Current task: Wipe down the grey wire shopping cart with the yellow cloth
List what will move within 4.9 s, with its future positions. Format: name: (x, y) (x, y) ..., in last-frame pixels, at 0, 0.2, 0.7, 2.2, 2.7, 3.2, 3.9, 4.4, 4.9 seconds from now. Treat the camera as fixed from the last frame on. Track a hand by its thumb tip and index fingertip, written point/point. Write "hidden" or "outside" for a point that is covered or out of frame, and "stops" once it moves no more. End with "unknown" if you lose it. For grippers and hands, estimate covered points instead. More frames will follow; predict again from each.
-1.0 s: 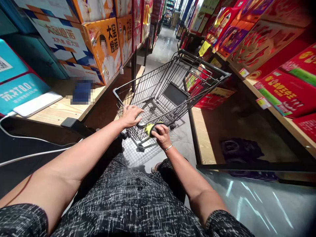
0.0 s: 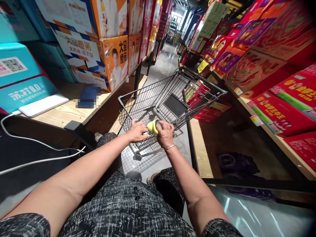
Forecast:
grey wire shopping cart: (165, 107) (165, 108) (166, 109) (182, 119) (187, 121) (187, 121) (186, 121) (184, 122) (184, 119)
yellow cloth: (153, 126) (173, 117) (171, 117) (141, 131) (160, 125) (157, 141) (161, 142) (169, 121) (203, 129)
left hand: (149, 135)/(147, 135) (151, 136)/(150, 136) (146, 133)/(147, 132) (142, 109)/(142, 119) (144, 113)/(144, 116) (152, 118)/(152, 120) (151, 123)/(152, 119) (149, 121)/(151, 118) (154, 122)/(155, 116)
right hand: (160, 130)/(155, 124) (178, 120)/(174, 116) (175, 119)/(173, 118) (140, 139)/(136, 137) (162, 132)/(157, 129) (155, 144)/(151, 144) (161, 146)/(157, 145) (176, 128)/(170, 122) (206, 139)/(204, 129)

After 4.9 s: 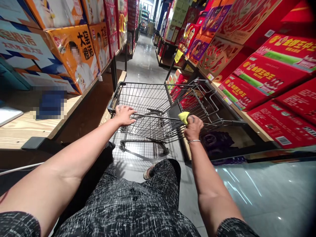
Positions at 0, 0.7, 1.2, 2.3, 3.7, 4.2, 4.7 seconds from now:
grey wire shopping cart: (165, 112) (163, 112) (163, 111) (162, 112) (159, 111) (154, 109) (154, 111)
yellow cloth: (184, 118) (174, 121) (150, 139) (175, 134) (159, 128) (216, 143) (165, 128)
left hand: (137, 120)/(137, 114) (141, 116)/(144, 113) (141, 115)/(142, 114) (160, 120)/(163, 116) (151, 113)/(150, 115) (145, 109)/(145, 112) (161, 122)/(164, 122)
right hand: (188, 127)/(185, 118) (173, 128)/(168, 127) (152, 142)/(149, 142) (179, 141)/(174, 138) (159, 134)/(154, 131) (213, 151)/(207, 147) (171, 136)/(163, 133)

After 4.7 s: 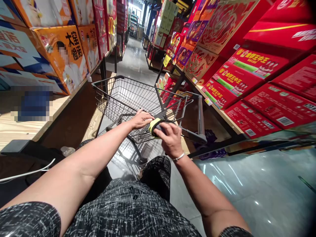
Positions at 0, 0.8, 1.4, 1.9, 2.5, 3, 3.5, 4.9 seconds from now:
grey wire shopping cart: (146, 111) (142, 109) (137, 107) (132, 104) (134, 106) (136, 105) (141, 108) (132, 104)
yellow cloth: (156, 126) (178, 132) (180, 109) (181, 99) (150, 115) (127, 125) (194, 107) (178, 108)
left hand: (152, 120)/(155, 121) (157, 125)/(162, 121) (146, 123)/(149, 127) (129, 120)/(134, 107) (129, 118)/(132, 104) (121, 115)/(126, 102) (122, 117)/(128, 103) (141, 131)/(142, 114)
right hand: (162, 133)/(154, 130) (184, 137)/(178, 133) unknown

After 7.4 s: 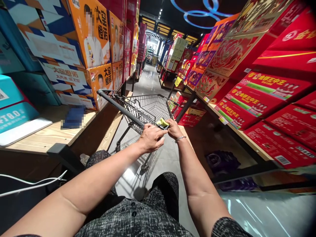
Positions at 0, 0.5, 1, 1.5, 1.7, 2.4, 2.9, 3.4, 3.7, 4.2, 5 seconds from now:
grey wire shopping cart: (146, 115) (147, 116) (150, 117) (153, 117) (154, 117) (158, 120) (160, 124) (157, 134) (157, 136) (153, 131) (153, 125)
yellow cloth: (162, 123) (156, 123) (154, 121) (139, 130) (151, 126) (146, 121) (149, 118) (151, 122) (146, 123) (144, 109) (143, 130)
left hand: (164, 138)/(167, 132) (147, 135)/(153, 131) (133, 128)/(139, 116) (130, 116)/(133, 122) (134, 121)/(132, 119) (139, 123)/(133, 120) (132, 111)/(126, 113) (127, 105)/(122, 94) (134, 110)/(124, 98) (131, 113)/(126, 99) (130, 111)/(126, 99)
right hand: (167, 129)/(163, 126) (162, 130)/(156, 125) (159, 128)/(154, 122) (143, 135)/(139, 136) (154, 129)/(150, 127) (151, 127)/(148, 122) (154, 125)/(149, 118) (152, 128)/(149, 121) (145, 127)/(143, 122) (142, 112)/(144, 107) (145, 132)/(142, 133)

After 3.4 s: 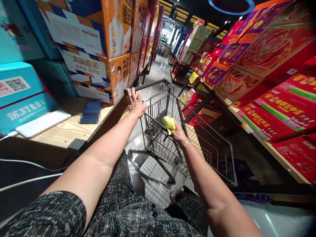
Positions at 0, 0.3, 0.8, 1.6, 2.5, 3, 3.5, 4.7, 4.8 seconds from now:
grey wire shopping cart: (175, 137) (175, 139) (170, 133) (170, 127) (170, 128) (171, 126) (169, 124) (172, 123) (173, 125)
yellow cloth: (169, 124) (163, 124) (162, 108) (156, 128) (176, 101) (176, 118) (178, 121) (163, 142) (163, 141)
left hand: (144, 103)/(140, 90) (152, 109)/(142, 95) (146, 111)/(144, 95) (146, 108)/(143, 95) (146, 109)/(143, 96) (151, 106)/(147, 93) (161, 114)/(159, 111) stops
right hand: (169, 130)/(166, 122) (162, 128)/(160, 122) (159, 111)/(161, 105) (157, 131)/(155, 132) (177, 106)/(177, 100) (179, 119)/(175, 117) (174, 126)/(172, 124) (164, 145)/(164, 143) (163, 145)/(164, 143)

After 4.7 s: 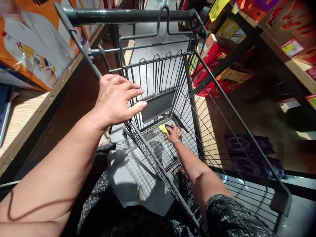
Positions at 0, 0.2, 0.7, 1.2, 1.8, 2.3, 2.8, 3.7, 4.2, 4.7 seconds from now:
grey wire shopping cart: (175, 122) (178, 125) (181, 130) (186, 136) (189, 135) (186, 133) (186, 135) (178, 132) (177, 131) (173, 129)
yellow cloth: (164, 128) (164, 127) (143, 145) (153, 143) (165, 141) (168, 141) (169, 139) (170, 135) (152, 147) hidden
left hand: (148, 101)/(147, 94) (148, 104)/(146, 95) (145, 102)/(147, 95) (144, 100)/(145, 96) (141, 99)/(144, 94) (141, 100)/(145, 95) (143, 100)/(145, 95) (147, 99)/(141, 92) (143, 95)/(138, 96) (138, 83)/(135, 83)
right hand: (165, 133)/(166, 129) (165, 132)/(166, 129) (149, 148)/(145, 141) unknown

